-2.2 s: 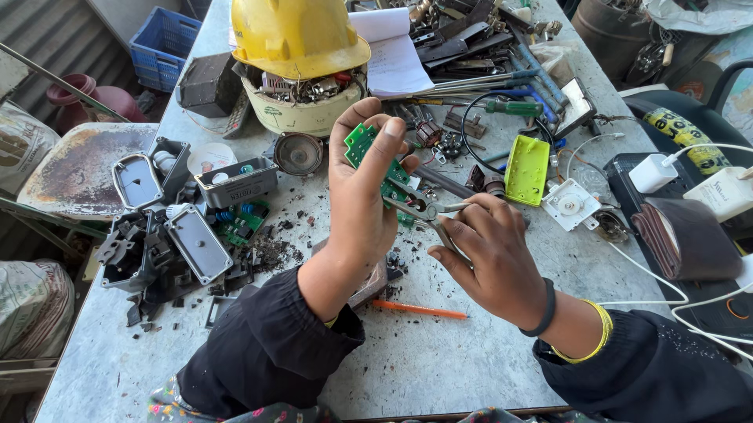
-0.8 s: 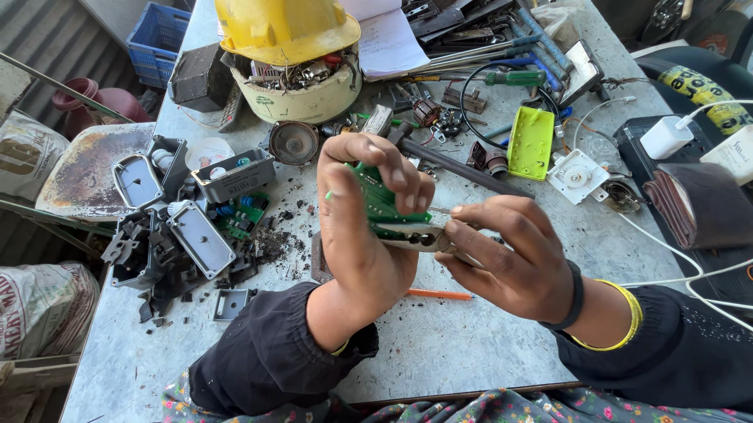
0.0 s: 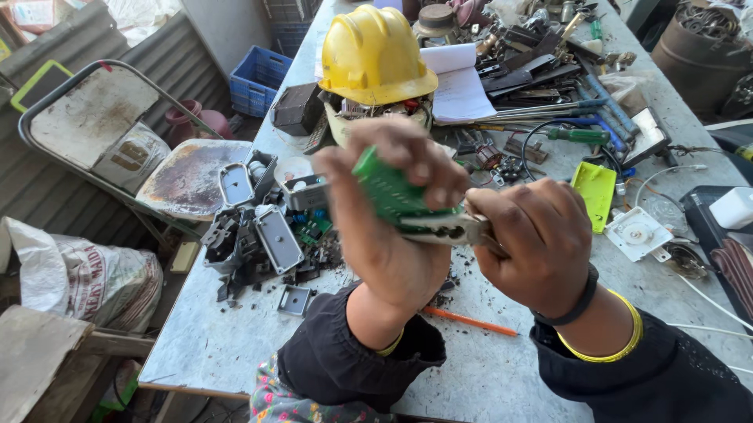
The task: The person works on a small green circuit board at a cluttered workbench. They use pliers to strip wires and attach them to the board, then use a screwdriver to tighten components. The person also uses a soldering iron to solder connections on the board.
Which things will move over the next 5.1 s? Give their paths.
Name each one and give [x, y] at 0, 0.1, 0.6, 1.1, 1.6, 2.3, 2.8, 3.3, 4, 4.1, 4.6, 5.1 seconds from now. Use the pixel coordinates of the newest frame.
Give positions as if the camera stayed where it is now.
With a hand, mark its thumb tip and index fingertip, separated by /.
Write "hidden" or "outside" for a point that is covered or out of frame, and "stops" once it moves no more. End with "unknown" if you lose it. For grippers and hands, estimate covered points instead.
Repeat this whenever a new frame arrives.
small green circuit board: [394, 192] [408, 191] [412, 208] [404, 204] [387, 197] [424, 176] [461, 150] [511, 151] [485, 136] [485, 136] [504, 166] [535, 192]
metal pliers: [468, 229] [473, 229] [484, 240] [473, 236] [457, 238] [471, 230] [478, 206] [537, 164] [585, 137] [536, 172] [518, 239] [518, 239]
yellow and blue wires: hidden hidden hidden [470, 156] [466, 150] [494, 168] [495, 175] [495, 182] [446, 150] [450, 151] [473, 184] [503, 207]
left hand: [314, 161]/[396, 173] [334, 150]/[407, 168] [330, 162]/[411, 184] [297, 193]/[410, 188] [321, 208]/[348, 91] [350, 150]/[439, 87] [419, 97]/[490, 76] [543, 188]/[510, 71] [496, 161]/[479, 64] [505, 167]/[489, 69] [516, 213]/[488, 135] [549, 243]/[533, 155]
right hand: [471, 215]/[471, 196] [482, 218]/[475, 192] [482, 233]/[476, 204] [466, 231]/[468, 205] [452, 245]/[447, 213] [460, 222]/[467, 201] [471, 209]/[472, 185] [504, 189]/[501, 178] [538, 170]/[568, 158] [519, 199]/[549, 191] [517, 170]/[517, 158] [547, 181]/[556, 168]

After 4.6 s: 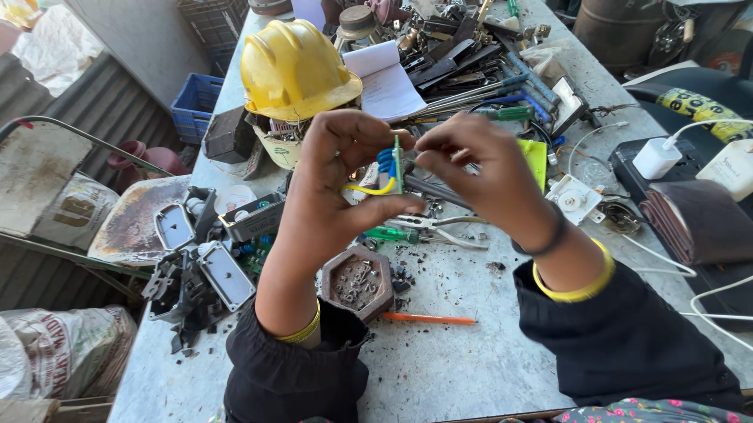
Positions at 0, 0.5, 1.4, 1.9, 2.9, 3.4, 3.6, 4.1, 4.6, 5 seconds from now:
small green circuit board: [397, 166] [429, 187] [431, 178] [430, 177] [418, 171] [416, 163] [415, 162] [415, 161] [400, 153] [420, 136]
yellow and blue wires: [371, 189] [398, 208] [400, 202] [399, 200] [392, 190] [395, 182] [394, 179] [394, 177] [368, 150] [386, 179]
left hand: [419, 210]/[375, 138] [449, 235]/[414, 152] [446, 223]/[413, 152] [442, 215]/[413, 149] [433, 212]/[408, 146] [432, 201]/[406, 144] [430, 198]/[404, 143] [431, 197]/[405, 141] [394, 155]/[384, 123] [386, 149]/[395, 118]
right hand: [427, 163]/[426, 151] [441, 173]/[444, 160] [442, 164]/[441, 163] [443, 161]/[442, 158] [435, 165]/[436, 153] [427, 154]/[433, 150] [431, 155]/[431, 146] [428, 157]/[430, 148] [395, 199]/[401, 134] [428, 154]/[415, 122]

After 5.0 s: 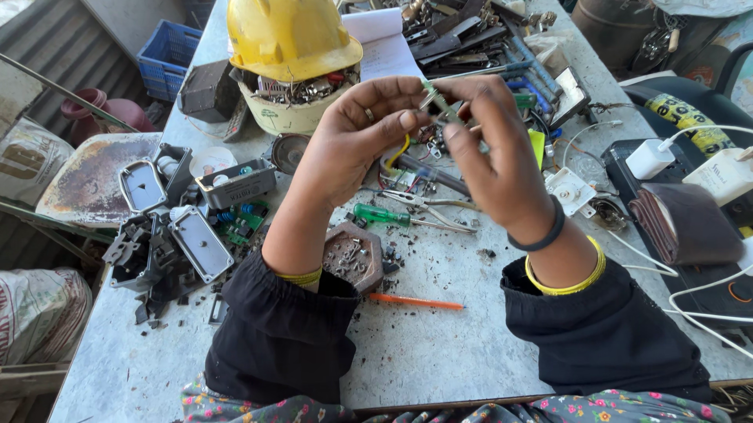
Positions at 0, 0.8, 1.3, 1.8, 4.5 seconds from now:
small green circuit board: [442, 106] [402, 170] [415, 145] [405, 116] hidden
yellow and blue wires: [399, 148] [365, 143] [393, 136] hidden hidden
left hand: [404, 116]/[415, 85] [372, 122]/[388, 80] [391, 88]/[413, 75] [380, 85]/[410, 73] [129, 110]/[141, 108]
right hand: [449, 124]/[441, 89] [418, 165]/[397, 156] [441, 140]/[415, 137] [442, 123]/[413, 109] [512, 284]/[475, 268]

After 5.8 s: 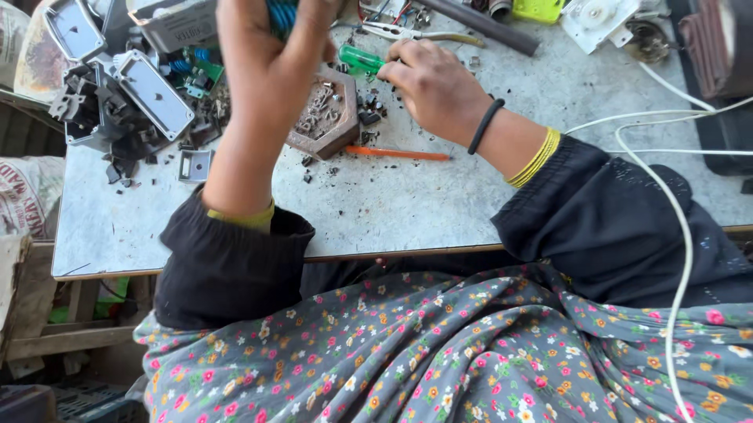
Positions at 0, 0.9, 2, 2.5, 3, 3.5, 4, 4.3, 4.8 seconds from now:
small green circuit board: [285, 14] [279, 13] [257, 35] [253, 27] [243, 36] [252, 69] [270, 83] [271, 83] [257, 36]
green-handled screwdriver: [386, 71] [250, 19] stops
black-handled cutting tool: hidden hidden [319, 32] [344, 32] [357, 31] [375, 51] [378, 52] [381, 54] [352, 53]
left hand: outside [293, 11]/outside outside [205, 16]/outside [196, 43]/outside [258, 95]/outside [290, 115]/[303, 4] [293, 113]/[306, 1] [210, 28]/outside
right hand: [398, 87]/[384, 74] outside [324, 51]/[294, 29] [332, 45]/[306, 8] [346, 41]/[321, 17] [370, 67]/[348, 52] [377, 64]/[358, 54] [378, 64]/[361, 56] [344, 62]/[318, 39]

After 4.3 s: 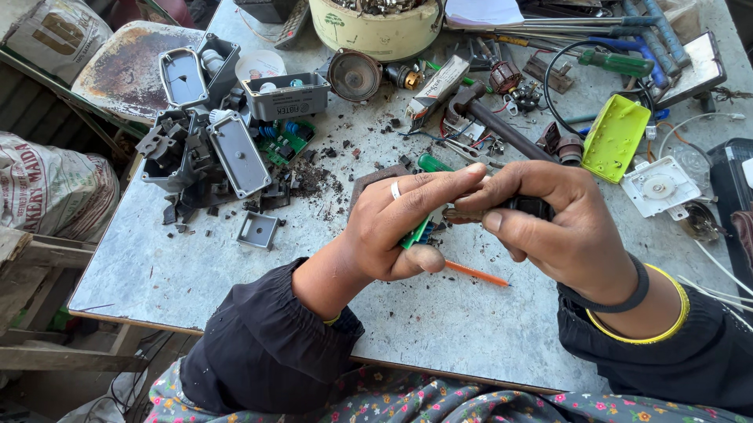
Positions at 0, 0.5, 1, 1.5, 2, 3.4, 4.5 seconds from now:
small green circuit board: [418, 229] [414, 184] [420, 184] [425, 186] [416, 186] [397, 183] [388, 122]
black-handled cutting tool: [500, 210] [482, 208] [478, 216] [482, 216] [465, 203] hidden hidden
left hand: [441, 269]/[468, 167] [391, 179]/[449, 134] [404, 188]/[445, 150] [444, 196]/[439, 158] [440, 183]/[436, 154] [395, 147]/[420, 132] [395, 135]/[392, 110]
right hand: [494, 217]/[480, 206] [468, 211]/[454, 189] [464, 206]/[452, 190] [465, 204]/[458, 187] [451, 204]/[443, 184] [447, 182]/[433, 144] [536, 97]/[547, 60]

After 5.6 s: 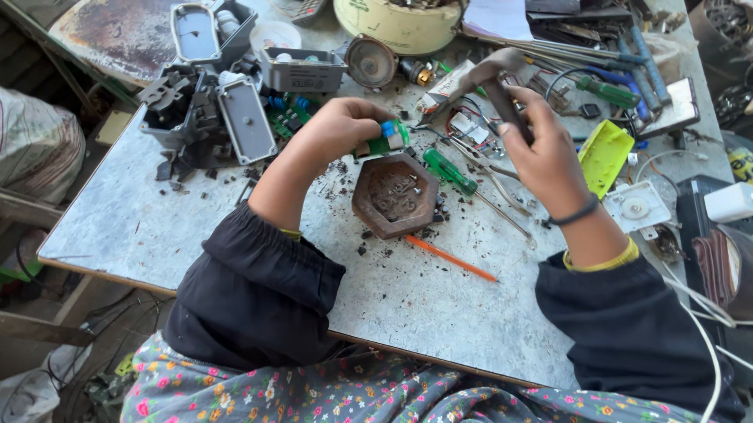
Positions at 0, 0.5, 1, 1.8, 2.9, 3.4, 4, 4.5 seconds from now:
small green circuit board: [381, 140] [379, 151] [386, 158] [392, 156] [437, 171] stops
green-handled screwdriver: [471, 189] [471, 189] [471, 189] [471, 189] [453, 168] [399, 179] [466, 158] [412, 301]
dark metal hammer: [508, 108] [449, 155] [476, 151] [490, 140] [557, 166] stops
left hand: [380, 130]/[394, 120] [383, 143]/[400, 135] [383, 146]/[397, 131] [384, 147]/[393, 130] [447, 132]/[464, 122] [366, 73]/[385, 120] [331, 82]/[393, 83] [194, 40]/[261, 46]
right hand: [503, 131]/[510, 93] [462, 177]/[465, 147] [470, 171]/[476, 132] [478, 163]/[482, 127] [469, 177]/[443, 174] [418, 203]/[416, 227] [475, 196]/[454, 203] [435, 317]/[426, 306]

